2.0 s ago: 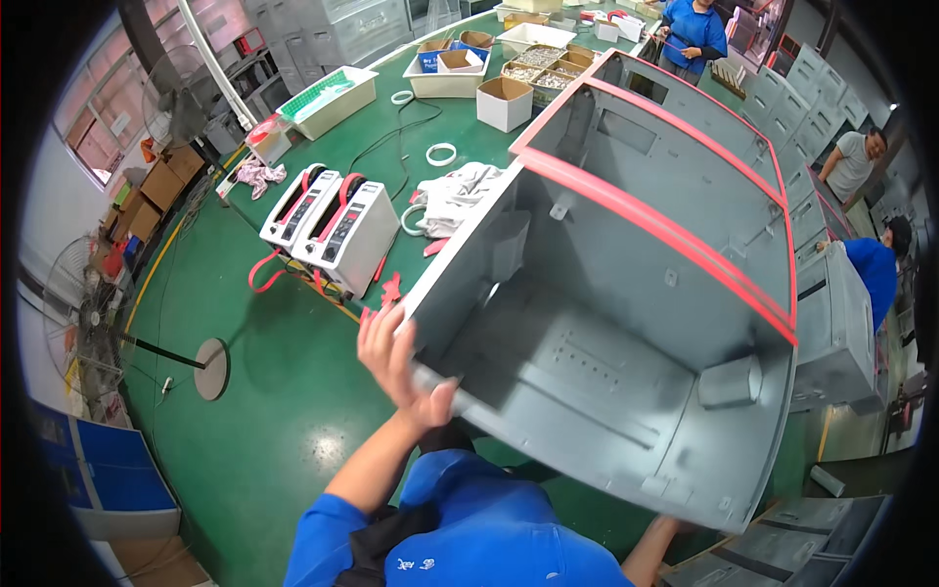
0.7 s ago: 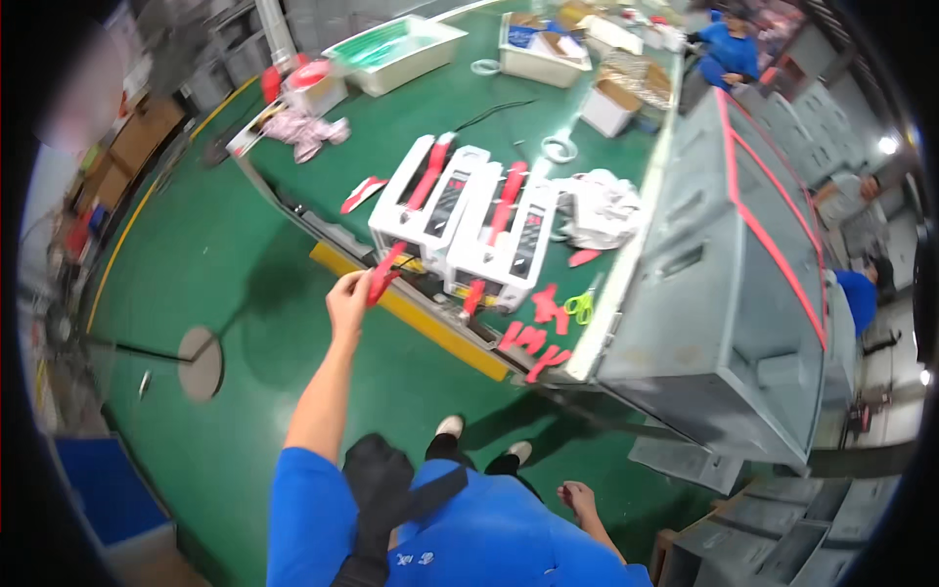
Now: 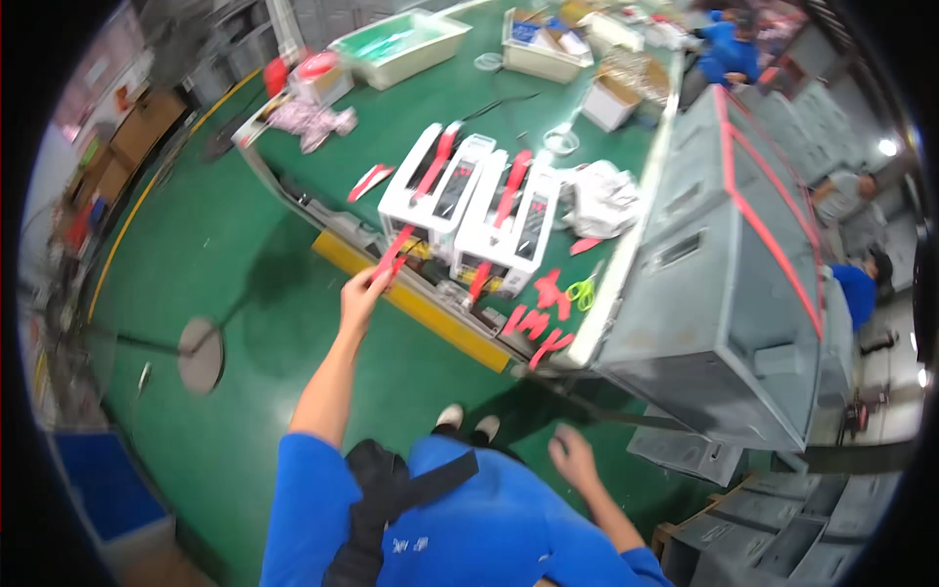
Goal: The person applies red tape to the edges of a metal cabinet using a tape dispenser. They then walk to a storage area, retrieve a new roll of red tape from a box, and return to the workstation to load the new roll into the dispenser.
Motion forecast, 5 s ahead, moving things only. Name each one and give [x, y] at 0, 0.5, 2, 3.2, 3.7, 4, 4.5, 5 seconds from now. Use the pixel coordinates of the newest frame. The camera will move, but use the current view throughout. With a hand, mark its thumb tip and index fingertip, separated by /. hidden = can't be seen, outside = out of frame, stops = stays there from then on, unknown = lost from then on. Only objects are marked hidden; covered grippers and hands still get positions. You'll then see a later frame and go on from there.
long red tape strip: [392, 255] [398, 254] [403, 365] [601, 524] [697, 488] [713, 460] [722, 443] [725, 444]
left hand: [387, 272]/[389, 274] [385, 276]/[389, 279] [393, 370]/[394, 364] [543, 476]/[545, 468] [644, 419]/[647, 418] [660, 398]/[660, 392] [647, 403]/[643, 399] [655, 410]/[649, 403]
right hand: [550, 445]/[555, 434] [444, 259]/[452, 208] [413, 371]/[423, 367] [635, 556]/[638, 555] [713, 537]/[715, 536] [726, 506]/[730, 502] [750, 466]/[752, 465] [752, 462]/[757, 455]

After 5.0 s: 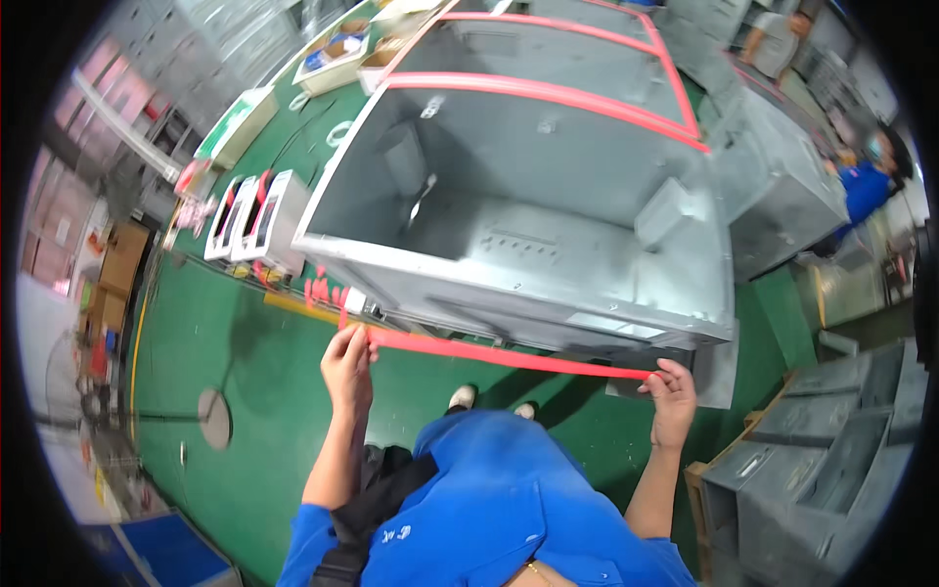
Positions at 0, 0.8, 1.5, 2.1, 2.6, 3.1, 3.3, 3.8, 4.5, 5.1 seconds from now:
long red tape strip: [506, 358] [531, 315] [574, 281] [602, 267] [596, 285] [596, 274] [573, 300] [612, 266] [595, 275] [567, 272]
left hand: [359, 331]/[361, 326] [364, 281]/[364, 278] [364, 219]/[360, 226] [375, 218]/[377, 217] [373, 222]/[370, 229] [348, 221]/[347, 226] [328, 222]/[330, 222] [346, 211]/[355, 207] [456, 310]/[452, 310] [384, 248]/[385, 248]
right hand: [651, 378]/[658, 366] [727, 368]/[725, 367] [753, 330]/[754, 329] [751, 305]/[750, 307] [729, 315]/[730, 316] [730, 323]/[727, 323] [721, 326]/[717, 325] [748, 313]/[742, 311] [759, 317]/[753, 308] [755, 300]/[752, 300]

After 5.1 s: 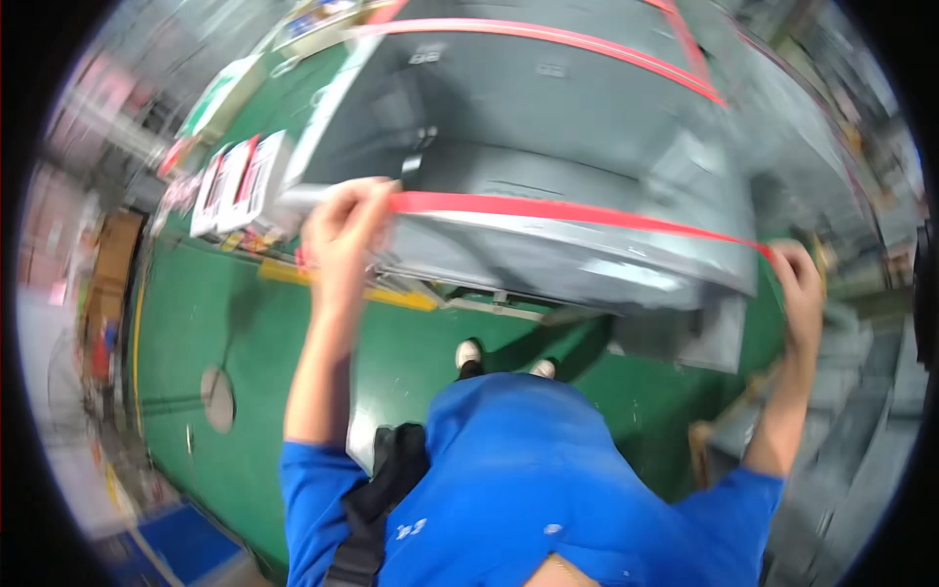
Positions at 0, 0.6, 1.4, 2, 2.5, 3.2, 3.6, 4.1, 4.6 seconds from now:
long red tape strip: [587, 214] [616, 240] [614, 244] [608, 309] [445, 343] [474, 494] [519, 537] [538, 422] [478, 337]
left hand: [382, 193]/[384, 194] [371, 182]/[367, 187] [362, 185]/[360, 187] [241, 293]/[232, 293] [208, 483]/[193, 454] [247, 566]/[225, 542] [362, 516]/[341, 512] [473, 389]/[454, 385] [335, 312]/[329, 314]
right hand: [775, 254]/[772, 255] [747, 277]/[743, 277] [741, 280]/[740, 282] [734, 308]/[746, 301] [738, 284]/[740, 272] [734, 286]/[743, 274] [618, 388]/[613, 389] [531, 408]/[514, 355] [641, 360]/[638, 354]

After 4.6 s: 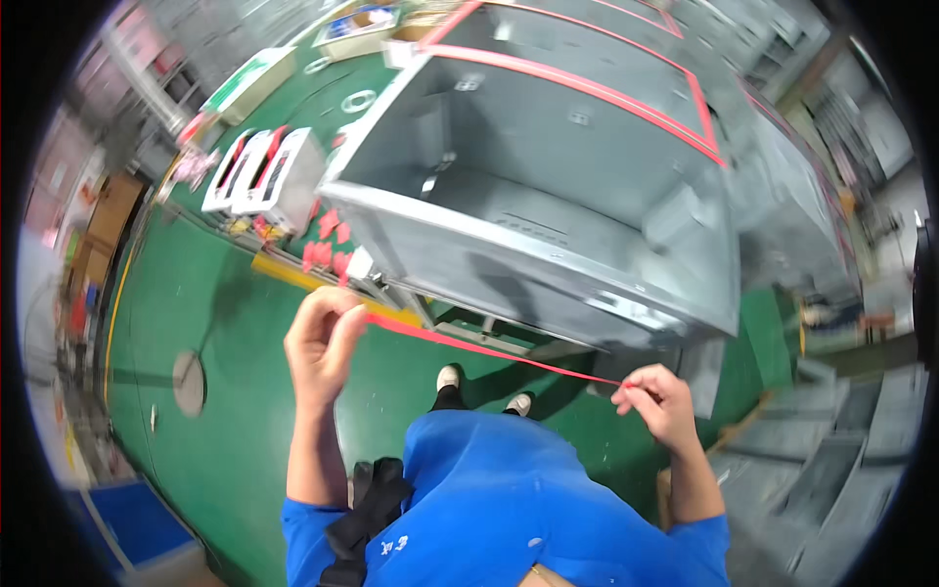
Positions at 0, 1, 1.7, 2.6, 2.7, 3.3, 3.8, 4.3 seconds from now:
long red tape strip: [491, 352] [630, 270] [625, 276] [621, 281] stops
left hand: [361, 309]/[356, 310] [420, 193]/[419, 204] [410, 200]/[405, 206] [403, 198]/[402, 199] [402, 197]/[402, 199] [395, 194]/[391, 197] stops
right hand: [632, 390]/[629, 385] [745, 310]/[742, 312] [737, 314]/[737, 317] [727, 321]/[725, 326] stops

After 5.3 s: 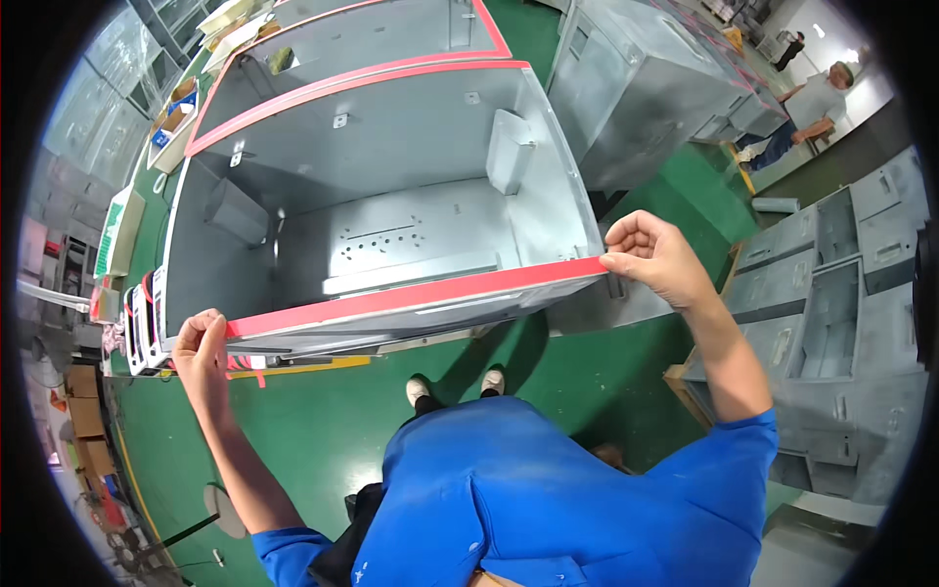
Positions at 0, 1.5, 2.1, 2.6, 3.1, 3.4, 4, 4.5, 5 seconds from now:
long red tape strip: [415, 295] [404, 292] [399, 292] [403, 287] [405, 286] [404, 287] [379, 284] stops
left hand: [215, 319]/[216, 325] [231, 316]/[228, 319] [235, 316]/[234, 317] [239, 313]/[239, 315] [241, 314]/[242, 314] [241, 315]/[241, 316] [212, 334]/[198, 315] [358, 335]/[340, 284] [269, 345]/[231, 309]
right hand: [607, 254]/[607, 245] [609, 247]/[615, 243] [615, 244]/[619, 242] [621, 241]/[625, 239] [624, 239]/[628, 237] [624, 239]/[628, 237] [625, 250]/[626, 242] [409, 344]/[403, 279] [560, 290]/[588, 236]

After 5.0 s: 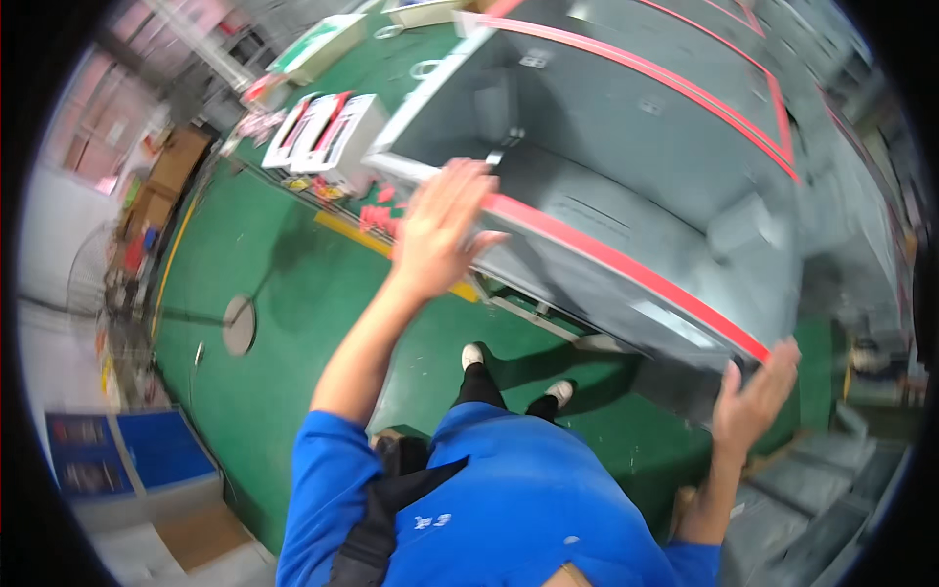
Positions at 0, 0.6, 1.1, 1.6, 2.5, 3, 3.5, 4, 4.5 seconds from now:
nearly empty red tape roll: [307, 104] [307, 104] [307, 104] [307, 104] [324, 108] [328, 108] [334, 116] [323, 114] [321, 115]
left hand: [487, 235]/[486, 179] [372, 294]/[359, 259] [324, 252]/[319, 235] [278, 164]/[273, 154] [320, 119]/[335, 97] [324, 112]/[340, 104] [335, 102]/[346, 103] [316, 117]/[326, 111] [313, 121]/[322, 116]
right hand: [732, 364]/[782, 340] [446, 198]/[447, 151] [587, 257]/[630, 223] [659, 393]/[667, 400] [317, 146]/[330, 101] [315, 148]/[338, 106] [319, 129]/[335, 101] [317, 130]/[336, 97] [321, 125]/[328, 98]

